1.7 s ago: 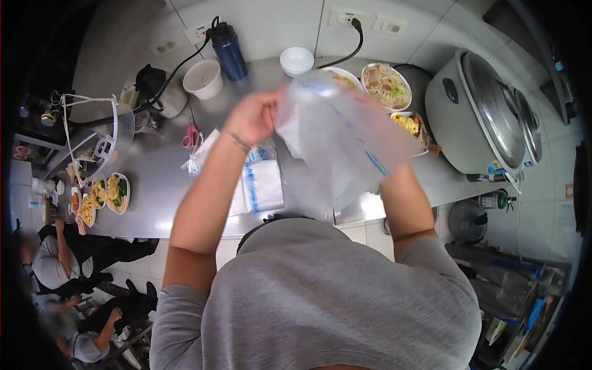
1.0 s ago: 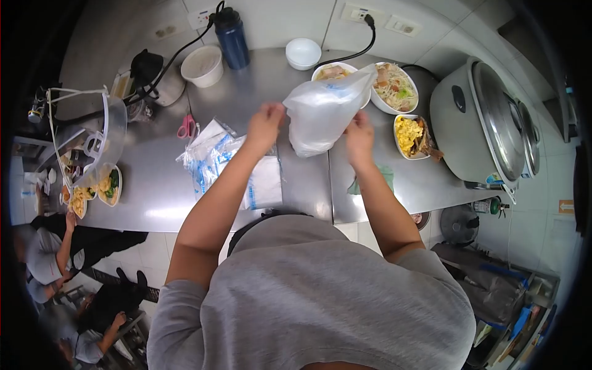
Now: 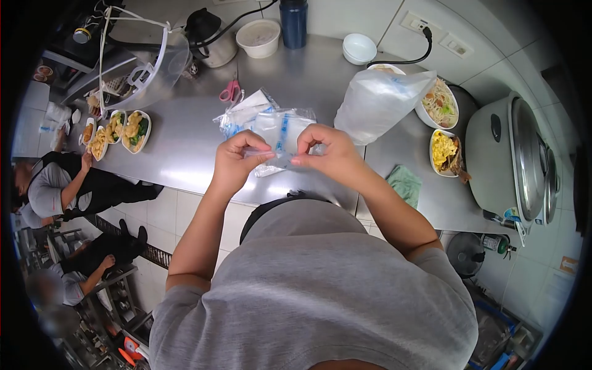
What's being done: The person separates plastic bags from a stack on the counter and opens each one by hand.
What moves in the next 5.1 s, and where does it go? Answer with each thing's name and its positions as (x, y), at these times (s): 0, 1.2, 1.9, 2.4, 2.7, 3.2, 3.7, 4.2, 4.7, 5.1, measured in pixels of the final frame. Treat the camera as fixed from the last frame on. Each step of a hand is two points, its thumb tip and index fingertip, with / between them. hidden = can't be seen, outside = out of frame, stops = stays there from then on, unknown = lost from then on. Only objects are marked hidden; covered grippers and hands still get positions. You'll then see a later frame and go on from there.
clear plastic bag: (282, 143) (422, 139) (396, 92) (396, 92) (396, 92) hidden hidden hidden hidden hidden
clear plastic bag: hidden hidden (326, 163) (354, 177) (389, 174) (406, 174) (385, 108) (381, 105) (384, 100) (384, 100)
left hand: (270, 156)/(266, 152) (368, 59)/(377, 65) (334, 102)/(332, 107) (360, 151)/(364, 131) (388, 133)/(382, 146) (412, 85)/(403, 110) (349, 103)/(348, 107) (348, 140)/(336, 104) (273, 167)/(276, 157) (243, 133)/(253, 137)
right hand: (294, 162)/(303, 153) (440, 91)/(432, 88) (416, 125)/(421, 120) (385, 148)/(387, 146) (431, 159)/(427, 161) (480, 179)/(448, 142) (399, 105)/(396, 100) (377, 138)/(372, 132) (290, 166)/(292, 146) (330, 128)/(312, 128)

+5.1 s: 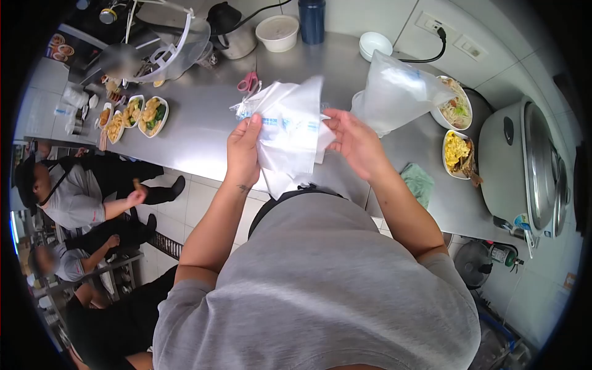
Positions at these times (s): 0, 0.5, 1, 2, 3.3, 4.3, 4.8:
stack of flat plastic bags: (289, 134) (282, 119) (291, 133) stops
clear plastic bag: hidden hidden (300, 129) (308, 164) (392, 97) (393, 89) (393, 89)
left hand: (257, 115)/(268, 120) (246, 116)/(263, 110) (304, 144)/(305, 108) (334, 125)/(328, 120) (353, 105)/(354, 105) (332, 175)/(342, 149) (319, 177)/(323, 165)
right hand: (343, 115)/(326, 115) (323, 119)/(315, 117) (312, 145)/(327, 139) (345, 123)/(344, 124) (401, 119)/(399, 117) (356, 170)/(365, 148) (357, 165)/(359, 163)

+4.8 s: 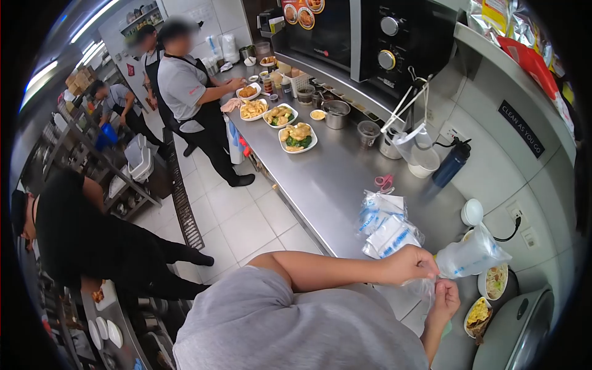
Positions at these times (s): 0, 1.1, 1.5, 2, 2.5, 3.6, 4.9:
clear plastic bag: (416, 294) (464, 323) (475, 307) (479, 268) (481, 252) (473, 256) hidden
clear plastic bag: hidden hidden hidden hidden hidden (408, 241) (469, 280)
left hand: (430, 279)/(434, 274) (486, 302)/(480, 301) (474, 298)/(475, 295) (484, 230)/(487, 235) (470, 265)/(470, 243) (392, 245)/(397, 237) (481, 234)/(481, 237)
right hand: (441, 285)/(440, 284) (482, 314)/(483, 313) (481, 307)/(482, 305) (501, 257)/(499, 255) (478, 264)/(481, 256) (402, 255)/(408, 252) (500, 262)/(497, 257)

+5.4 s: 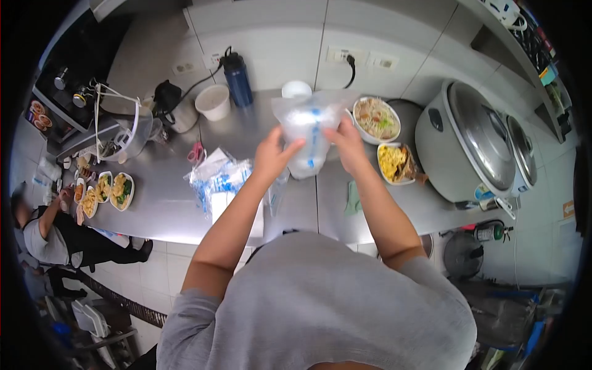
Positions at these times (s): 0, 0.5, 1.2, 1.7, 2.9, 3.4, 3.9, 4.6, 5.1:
stack of flat plastic bags: (231, 208) (231, 208) (231, 208) (231, 208) (231, 208) (238, 213) (241, 189) (239, 181) (239, 181)
clear plastic bag: (274, 192) (305, 206) (319, 198) (318, 190) (314, 122) (313, 133) stops
clear plastic bag: hidden hidden hidden hidden hidden hidden hidden (233, 179) (261, 208)
blue-printed plastic bag packet: (224, 179) (224, 179) (224, 179) (224, 179) (224, 179) (224, 179) (229, 177) (210, 186) (210, 186)
left hand: (295, 139)/(285, 128) (293, 167)/(304, 161) (314, 181)/(311, 182) (313, 153)/(304, 166) (314, 132)/(301, 116) (229, 202)/(224, 190) (229, 178)/(226, 177) (229, 180)/(226, 178) (255, 182)/(250, 169)
right hand: (326, 129)/(328, 114) (305, 210)/(310, 160) (343, 176)/(340, 170) (345, 145)/(334, 143) (316, 134)/(322, 120) (356, 211)/(362, 197) (331, 201)/(332, 191) (239, 177)/(243, 171) (274, 183)/(273, 179)

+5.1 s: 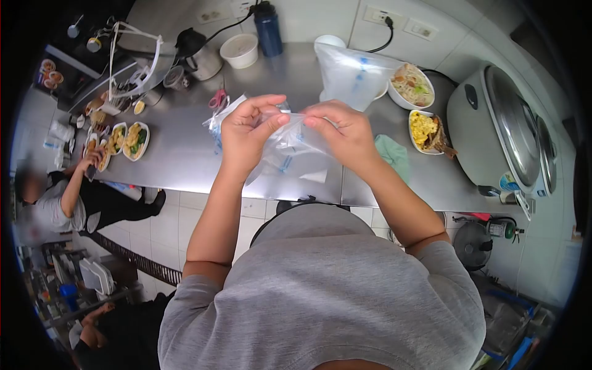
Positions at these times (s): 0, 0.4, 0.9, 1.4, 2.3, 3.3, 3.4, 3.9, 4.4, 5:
clear plastic bag: (291, 148) (347, 157) (346, 89) (354, 87) (372, 71) hidden hidden hidden hidden hidden
clear plastic bag: hidden hidden (307, 131) (311, 166) (376, 135) (357, 78) (358, 79) stops
left hand: (286, 119)/(283, 106) (336, 90)/(340, 102) (329, 90)/(332, 90) (330, 103)/(321, 92) (353, 117)/(355, 112) (332, 73)/(340, 74) (327, 87)/(331, 88) (367, 93)/(340, 74) (270, 126)/(267, 112) (294, 145)/(295, 134)
right hand: (308, 123)/(308, 118) (387, 136)/(381, 146) (367, 96)/(361, 95) (358, 119)/(369, 102) (389, 113)/(389, 114) (376, 86)/(370, 88) (375, 91)/(372, 91) (357, 99)/(359, 85) (378, 158)/(382, 145) (315, 143)/(314, 125)

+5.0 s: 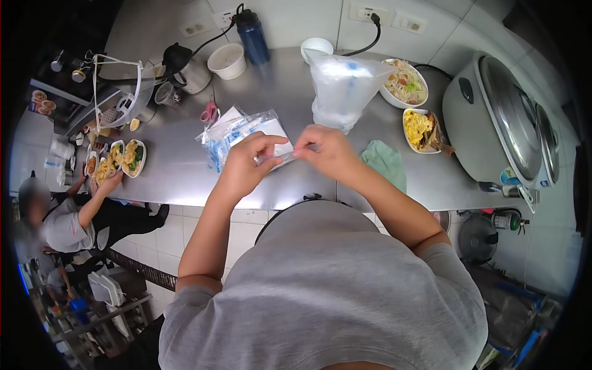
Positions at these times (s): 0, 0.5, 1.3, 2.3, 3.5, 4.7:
clear plastic bag: (278, 155) (313, 160) (345, 90) (340, 76) hidden hidden
clear plastic bag: hidden hidden hidden (324, 149) (358, 116) (342, 99)
left hand: (278, 160)/(278, 149) (315, 140)/(312, 140) (317, 103)/(319, 98) (323, 131)/(319, 106) (333, 52)/(342, 60) (331, 133)/(319, 107)
right hand: (299, 157)/(297, 139) (343, 137)/(341, 135) (356, 100)/(357, 93) (343, 135)/(341, 115) (391, 57)/(380, 57) (343, 124)/(351, 107)

